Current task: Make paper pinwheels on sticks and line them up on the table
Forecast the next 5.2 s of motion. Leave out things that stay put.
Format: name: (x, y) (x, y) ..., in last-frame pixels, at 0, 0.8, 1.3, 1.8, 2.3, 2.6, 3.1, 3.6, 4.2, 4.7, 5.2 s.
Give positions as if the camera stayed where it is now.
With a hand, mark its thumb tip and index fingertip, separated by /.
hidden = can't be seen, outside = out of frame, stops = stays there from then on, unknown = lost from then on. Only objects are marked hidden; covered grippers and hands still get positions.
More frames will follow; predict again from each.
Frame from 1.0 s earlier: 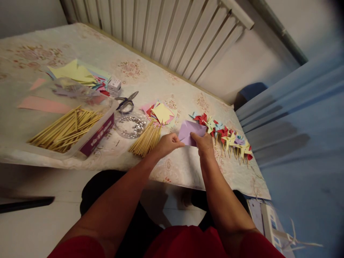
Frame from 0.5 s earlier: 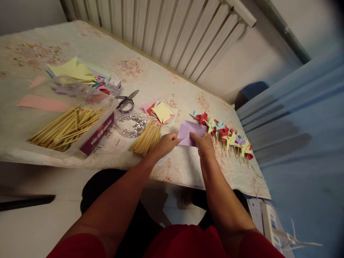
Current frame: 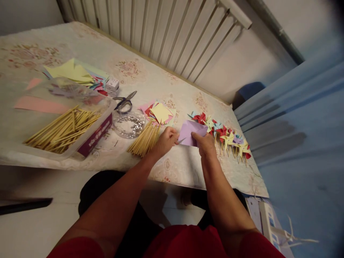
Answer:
purple paper square: (191, 133) (188, 135) (189, 135) (187, 136) (185, 136) (184, 136) (184, 137) (184, 136) (182, 134) (180, 134) (177, 134)
left hand: (178, 135)/(177, 134) (182, 144)/(185, 144) (179, 143)/(185, 140) (180, 144)/(184, 142) (182, 141)/(180, 143) (180, 141)/(179, 142) (178, 141)/(177, 142) (178, 141)/(177, 142) (180, 136)/(179, 132) (181, 137)/(180, 137) (178, 136)/(177, 139)
right hand: (192, 132)/(193, 131) (187, 136)/(188, 134) (188, 136)/(189, 135) (186, 137)/(187, 135) (186, 139)/(186, 138) (185, 139)/(186, 137) (183, 139)/(184, 137) (182, 139)/(184, 138) (182, 134)/(185, 132) (181, 135)/(183, 133) (178, 136)/(180, 134)

